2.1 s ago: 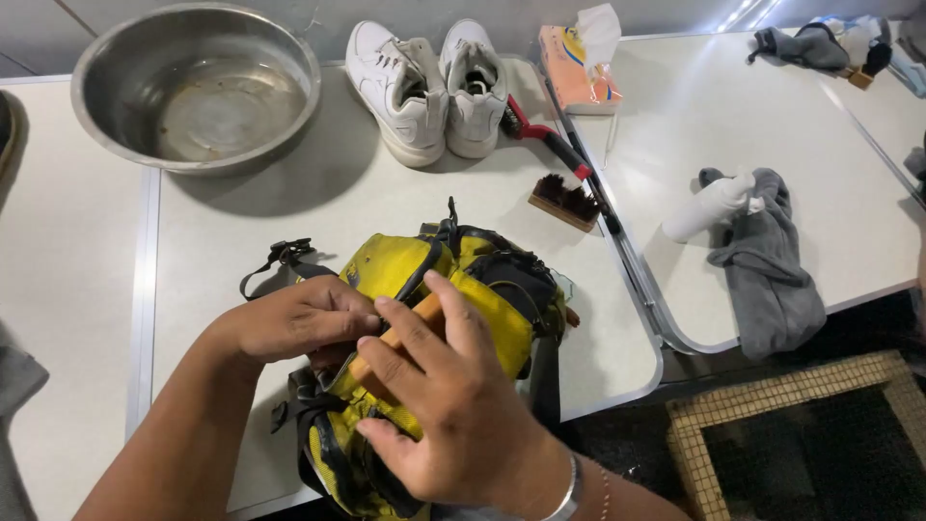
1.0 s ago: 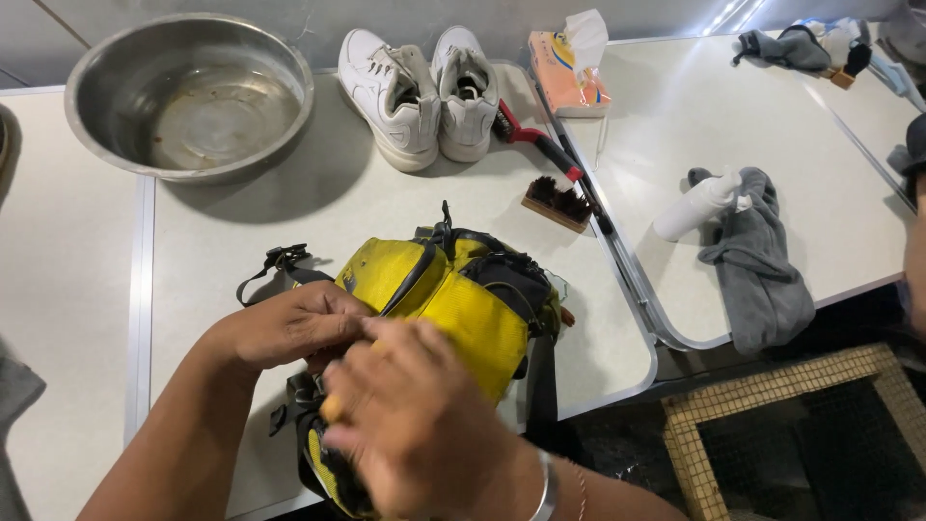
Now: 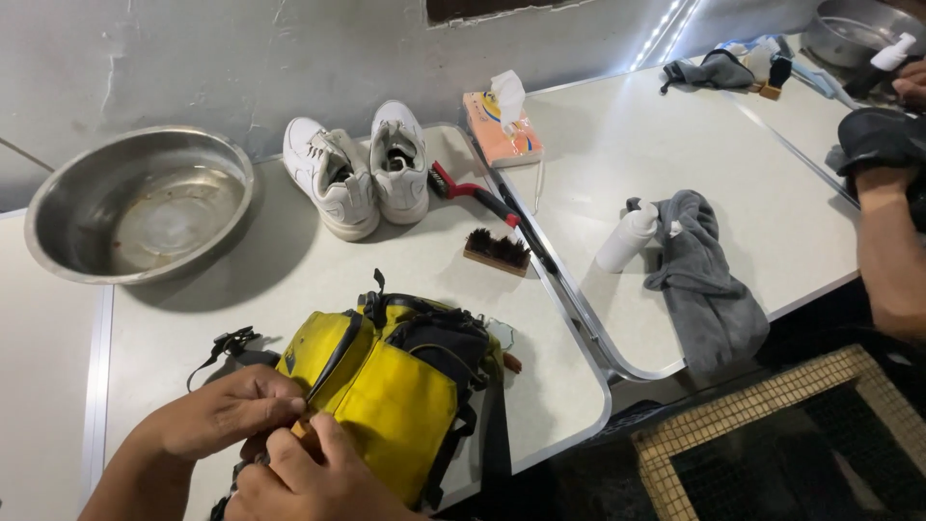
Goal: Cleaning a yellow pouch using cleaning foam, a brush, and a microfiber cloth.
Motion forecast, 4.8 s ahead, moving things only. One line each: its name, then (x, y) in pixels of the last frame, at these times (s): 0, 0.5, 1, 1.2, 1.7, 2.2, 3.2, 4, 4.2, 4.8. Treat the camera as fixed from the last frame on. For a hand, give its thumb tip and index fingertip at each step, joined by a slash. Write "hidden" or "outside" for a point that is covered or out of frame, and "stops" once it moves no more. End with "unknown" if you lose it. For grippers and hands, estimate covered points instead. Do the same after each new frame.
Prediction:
yellow and black pouch: (373, 412) (369, 410) (372, 422) (373, 415) (359, 423) (358, 431) (359, 421) (366, 419) (363, 428) (349, 431)
light wooden brush with black bristles: (292, 439) (324, 410) (348, 378) (303, 446) (286, 478) (312, 425) (290, 447) (278, 451) (327, 374) (335, 368)
left hand: (303, 401)/(278, 443) (297, 401)/(274, 449) (286, 419)/(281, 450) (292, 470)/(293, 444) (272, 483)/(294, 449) (265, 460)/(270, 459) (264, 466)/(269, 464) (263, 467)/(269, 466) (266, 468)/(272, 461) (269, 463)/(275, 454)
right hand: (235, 491)/(256, 503) (297, 453)/(309, 445) (321, 411)/(332, 397) (280, 507)/(276, 477) outside/(261, 508) (290, 468)/(297, 440) outside/(258, 486) outside/(236, 492) (306, 415)/(303, 401) (319, 398)/(315, 381)

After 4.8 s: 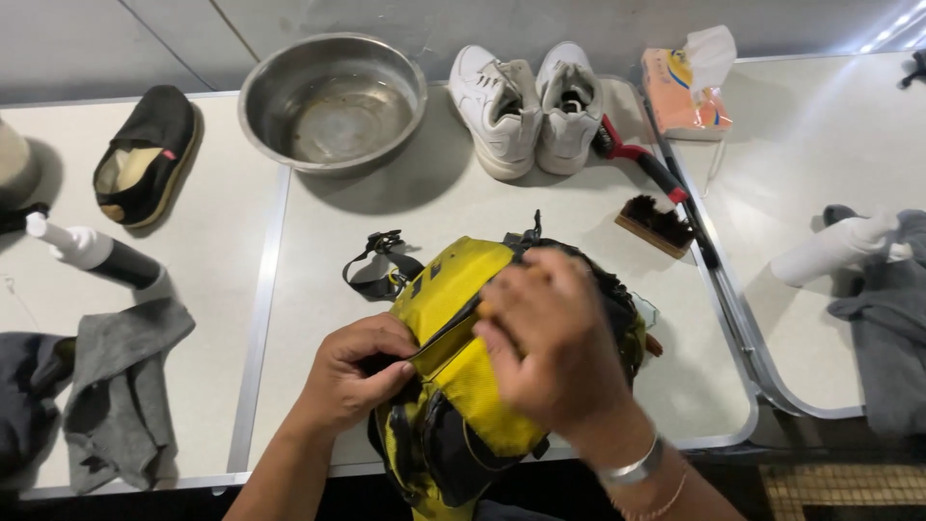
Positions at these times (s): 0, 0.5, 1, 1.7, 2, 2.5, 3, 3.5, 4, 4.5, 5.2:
light wooden brush with black bristles: (506, 292) (465, 323) (426, 371) (523, 281) (497, 291) (533, 268) (524, 270) (514, 290) (482, 308) (443, 353) (477, 312)
left hand: (414, 364)/(420, 358) (405, 362)/(414, 353) (405, 362)/(407, 358) (410, 364)/(409, 359) (407, 369)/(408, 365) (408, 365)/(408, 362) (408, 364)/(407, 360) (409, 363)/(407, 361) (405, 367)/(401, 363) (406, 371)/(409, 365) (414, 359)/(410, 360)
right hand: (485, 317)/(485, 300) (429, 360)/(438, 345) (398, 417)/(399, 395) (491, 300)/(499, 288) (466, 324)/(467, 307) (508, 281)/(515, 274) (490, 291)/(500, 284) (484, 316)/(484, 316) (465, 353)/(460, 353) (410, 414)/(418, 379) (450, 335)/(462, 327)

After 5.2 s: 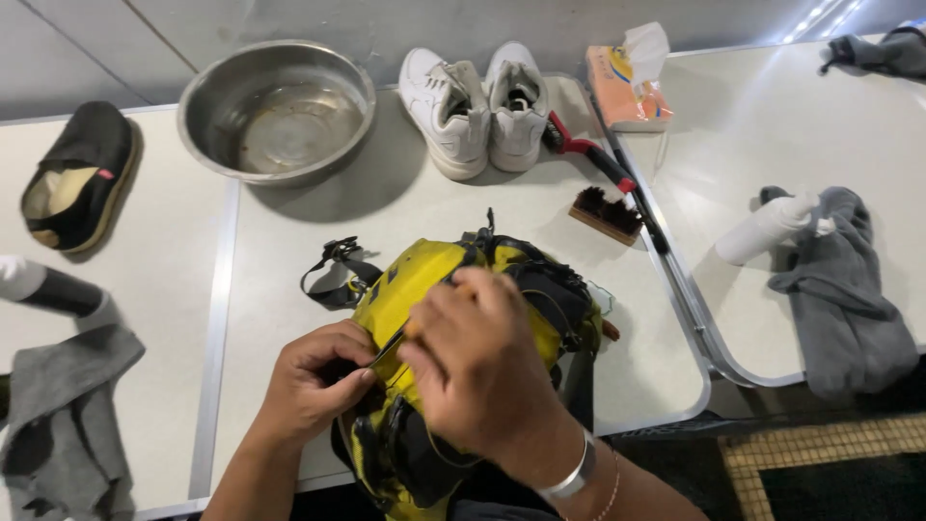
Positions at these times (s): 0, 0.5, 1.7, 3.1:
yellow and black pouch: (457, 362) (452, 354) (450, 366) (432, 368)
light wooden brush with black bristles: (431, 316) (368, 389) (544, 197) (527, 198)
left hand: (376, 368)/(372, 369) (369, 373)/(369, 373) (361, 383)/(372, 369) (337, 327)/(353, 327)
right hand: (406, 340)/(417, 331) (355, 431)/(343, 404) (545, 170)/(529, 175) (562, 337)/(555, 333)

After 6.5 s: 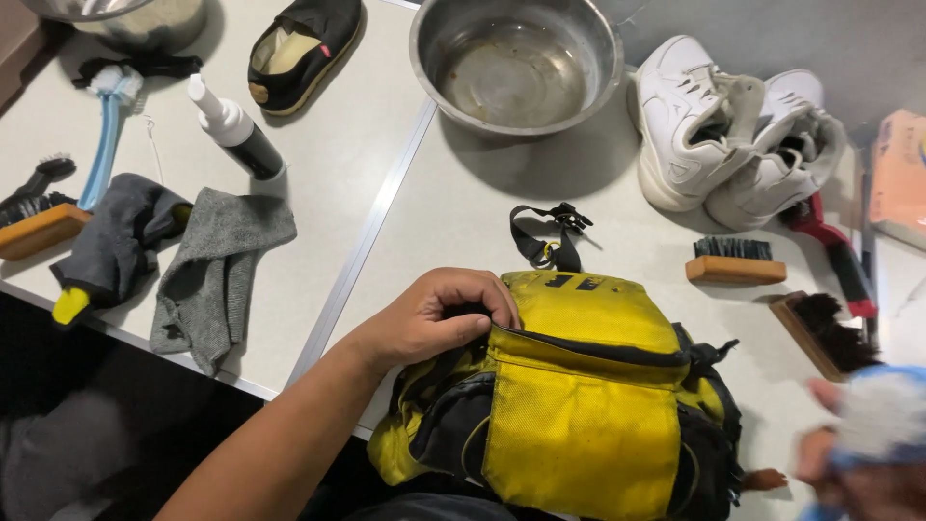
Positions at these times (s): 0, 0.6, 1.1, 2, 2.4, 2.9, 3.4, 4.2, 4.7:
yellow and black pouch: (567, 402) (563, 417) (576, 420) (576, 420) (576, 420) (576, 420) (574, 422) (597, 453) (597, 453)
blue long-handled brush with white bristles: (875, 427) (762, 416) (644, 468) outside (423, 404) (574, 330) (599, 309) (529, 293) (567, 419)
white foam pump bottle: outside outside outside outside outside (837, 468) (740, 413) outside outside
left hand: (495, 324)/(508, 331) (545, 369)/(522, 359) (614, 514)/(666, 446) outside (477, 401)/(500, 348) (646, 377)/(618, 370) (656, 361)/(641, 340) (580, 317)/(612, 297) (589, 358)/(661, 329)
right hand: (816, 460)/(789, 391) (734, 433)/(755, 388) (642, 480)/(661, 446) outside outside (803, 469)/(886, 421) (718, 432)/(697, 385) outside (920, 505)/(923, 474)

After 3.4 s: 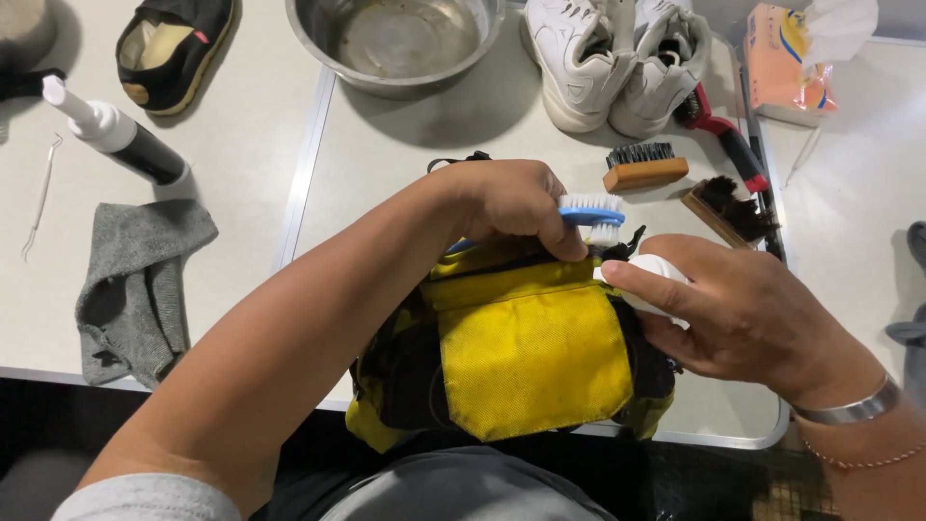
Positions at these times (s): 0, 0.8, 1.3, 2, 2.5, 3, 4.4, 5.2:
yellow and black pouch: (521, 336) (527, 340) (527, 340) (495, 344) (480, 313) (497, 324) (519, 334) (518, 331)
blue long-handled brush with white bristles: (521, 227) (437, 213) (483, 306) (524, 17) (489, 9) outside (663, 273) (682, 257)
white foam pump bottle: (654, 285) outside (840, 272) stops
left hand: (579, 261)/(564, 247) (487, 222)/(516, 202) (486, 242)/(548, 206) (522, 286)/(515, 276) (520, 270)/(520, 273) (543, 273)/(539, 265) (570, 255)/(538, 274) (571, 256)/(537, 275)
right hand: (644, 311)/(613, 269) (896, 255)/outside (808, 323)/(807, 299) (535, 50)/outside (511, 39)/(467, 8) (574, 37)/(557, 18) (659, 252)/(692, 285) (673, 253)/(704, 283)

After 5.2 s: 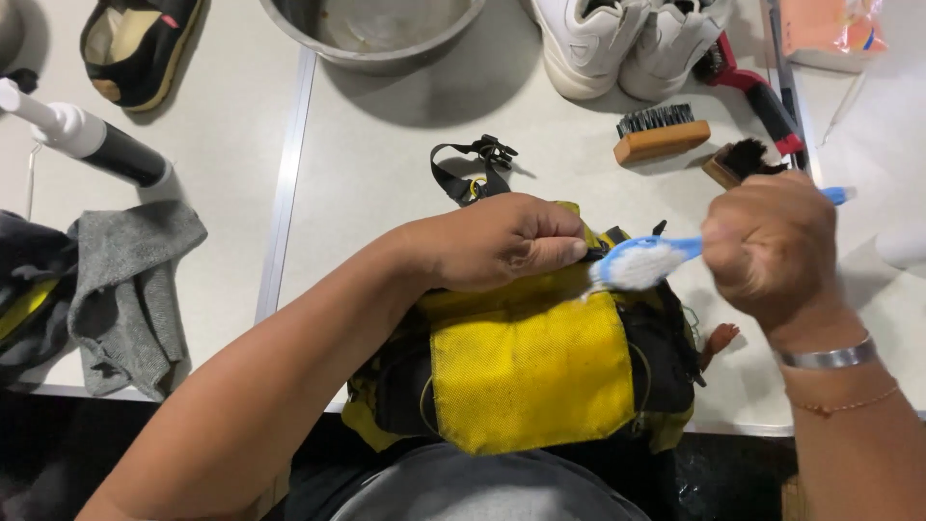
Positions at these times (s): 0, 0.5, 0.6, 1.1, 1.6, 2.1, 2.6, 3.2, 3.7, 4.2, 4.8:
yellow and black pouch: (524, 340) (523, 342) (524, 349) (526, 348) (529, 344) (533, 353) (530, 349) (537, 359) (531, 350) (530, 373) (505, 375)
blue long-handled brush with white bristles: (709, 243) (707, 247) (708, 255) (725, 241) (652, 248) (734, 249) (642, 252) (693, 253) (871, 246) (727, 317) (567, 317)
left hand: (582, 249)/(545, 271) (583, 254)/(543, 272) (582, 254)/(554, 279) (582, 254)/(550, 276) (582, 253)/(573, 282) (590, 254)/(570, 282) (587, 256)/(569, 281) (590, 255)/(583, 278) (524, 307)/(523, 303) (490, 307)/(458, 315) (501, 302)/(465, 303)
right hand: (699, 241)/(735, 270) (685, 237)/(740, 267) (676, 240)/(727, 273) (692, 225)/(759, 261) (612, 246)/(684, 265) (707, 230)/(792, 266) (597, 255)/(673, 272) (655, 243)/(735, 269) (856, 235)/(873, 247) (711, 331)/(773, 340) (533, 323)/(625, 343)

